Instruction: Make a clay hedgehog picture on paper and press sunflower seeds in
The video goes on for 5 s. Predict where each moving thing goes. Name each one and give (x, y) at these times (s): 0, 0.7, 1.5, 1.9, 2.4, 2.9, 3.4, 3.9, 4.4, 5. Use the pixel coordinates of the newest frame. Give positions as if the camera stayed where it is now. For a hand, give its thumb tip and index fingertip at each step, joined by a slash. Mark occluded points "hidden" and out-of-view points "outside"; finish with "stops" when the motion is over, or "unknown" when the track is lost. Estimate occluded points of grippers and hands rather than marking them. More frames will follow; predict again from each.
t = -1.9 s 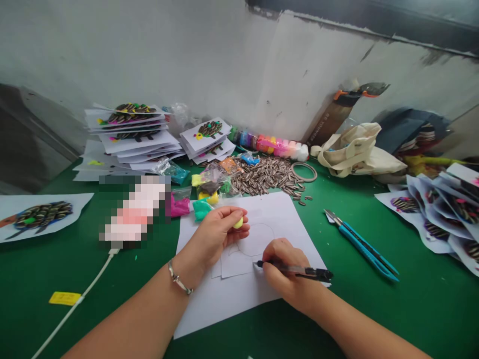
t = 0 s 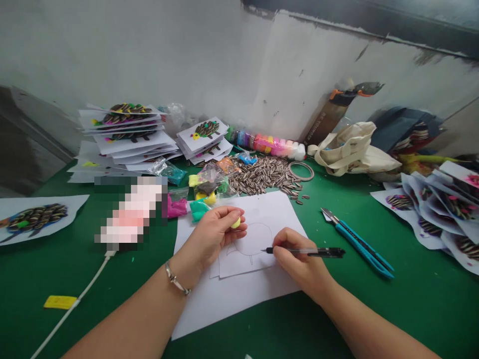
black pen: (304, 251) (306, 257) (305, 258) (307, 253) (308, 253) (328, 240) (311, 233) (316, 234) stops
piece of yellow clay: (236, 222) (236, 222) (236, 222) (236, 222) (236, 222) (234, 217) (230, 216) hidden hidden (246, 224)
left hand: (243, 213)/(244, 213) (242, 212)/(244, 213) (242, 213)/(244, 213) (242, 213)/(243, 213) (242, 213)/(243, 213) (237, 207)/(240, 210) (234, 197)/(238, 212) (256, 208)/(270, 204) (211, 196)/(251, 194) (250, 217)/(253, 214)
right hand: (277, 250)/(277, 255) (280, 254)/(278, 256) (283, 257)/(280, 261) (281, 250)/(280, 254) (283, 253)/(282, 257) (303, 224)/(297, 214) (321, 225)/(301, 212) (210, 235)/(220, 190) (196, 285)/(197, 215) (250, 214)/(246, 198)

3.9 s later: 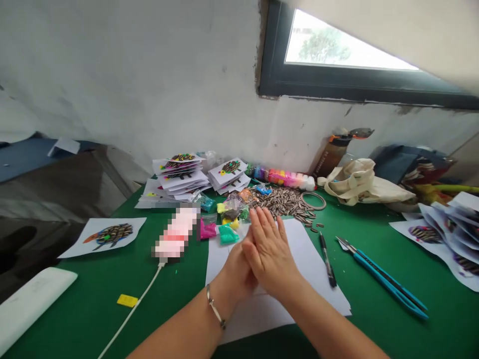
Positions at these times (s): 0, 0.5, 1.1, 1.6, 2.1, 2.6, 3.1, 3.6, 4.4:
left hand: (277, 228)/(288, 226) (245, 217)/(272, 217) (273, 235)/(275, 234) (274, 235)/(279, 241) (283, 243)/(283, 251) (274, 235)/(273, 237) (278, 239)/(275, 243) (278, 240)/(275, 247) (278, 240)/(274, 241)
right hand: (243, 247)/(249, 213) (236, 283)/(237, 230) (272, 234)/(268, 221) (276, 245)/(266, 230) (275, 241)/(265, 253) (278, 236)/(271, 243) (276, 235)/(271, 236) (272, 244)/(276, 253) (278, 236)/(273, 243)

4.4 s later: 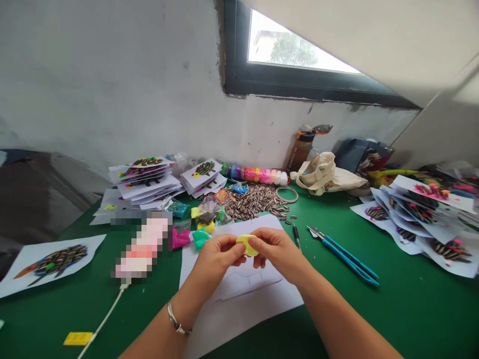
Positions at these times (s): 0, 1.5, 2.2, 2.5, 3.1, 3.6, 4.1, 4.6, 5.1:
left hand: (249, 242)/(247, 242) (246, 239)/(247, 247) (245, 236)/(250, 243) (248, 241)/(248, 248) (247, 240)/(248, 246) (247, 239)/(246, 251) (249, 242)/(248, 250) (245, 240)/(240, 227) (249, 242)/(247, 252)
right hand: (248, 237)/(246, 244) (244, 246)/(248, 255) (250, 241)/(254, 248) (246, 243)/(246, 236) (246, 246)/(248, 240) (248, 238)/(245, 239) (256, 225)/(250, 227) (250, 237)/(256, 247) (250, 236)/(249, 244)

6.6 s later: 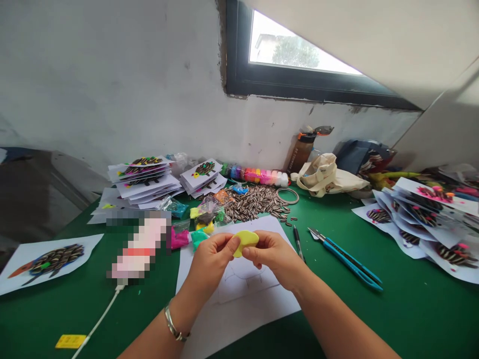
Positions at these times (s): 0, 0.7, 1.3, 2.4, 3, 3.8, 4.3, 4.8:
piece of yellow clay: (245, 241) (249, 246) (252, 248) (247, 242) (250, 242) (247, 247) (250, 252) (245, 263)
left hand: (241, 236)/(245, 241) (246, 242)/(247, 246) (252, 250)/(251, 252) (250, 248)/(245, 248) (250, 246)/(249, 253) (243, 239)/(245, 251) (245, 246)/(248, 245) (236, 256)/(239, 259)
right hand: (242, 251)/(244, 251) (246, 244)/(256, 253) (252, 235)/(253, 245) (248, 248)/(246, 232) (248, 244)/(250, 241) (252, 235)/(250, 247) (256, 243)/(255, 245) (249, 253)/(249, 261)

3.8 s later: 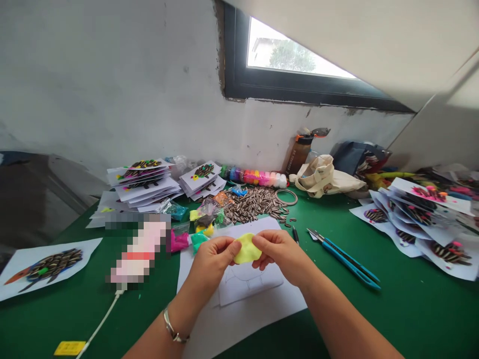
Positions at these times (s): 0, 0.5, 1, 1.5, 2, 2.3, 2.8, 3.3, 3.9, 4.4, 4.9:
piece of yellow clay: (247, 249) (250, 253) (245, 265) (245, 264) (247, 263) (247, 264) (250, 263) stops
left hand: (243, 241)/(245, 253) (245, 248)/(248, 247) (236, 258)/(239, 261) (235, 260)/(236, 263) (233, 263)/(235, 259) stops
right hand: (251, 236)/(249, 249) (255, 245)/(255, 247) (249, 254)/(249, 263) (251, 254)/(250, 260) (252, 253)/(250, 258) (255, 253)/(255, 259) (263, 253)/(263, 262) (264, 253)/(268, 261) (282, 267)/(264, 258) (284, 269)/(265, 257) (283, 270)/(262, 252)

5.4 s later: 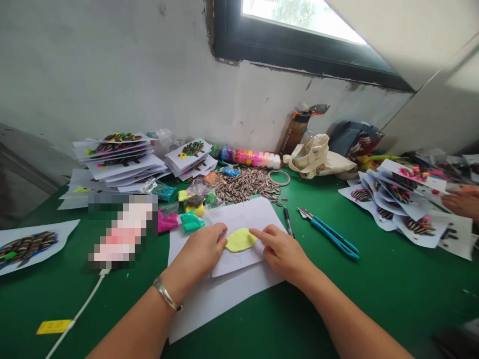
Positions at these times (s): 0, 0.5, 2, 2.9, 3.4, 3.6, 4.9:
right hand: (267, 245)/(249, 231) (251, 248)/(248, 228) (253, 242)/(247, 226) (250, 243)/(247, 227) (251, 242)/(246, 226) (252, 241)/(248, 227) (259, 245)/(252, 234)

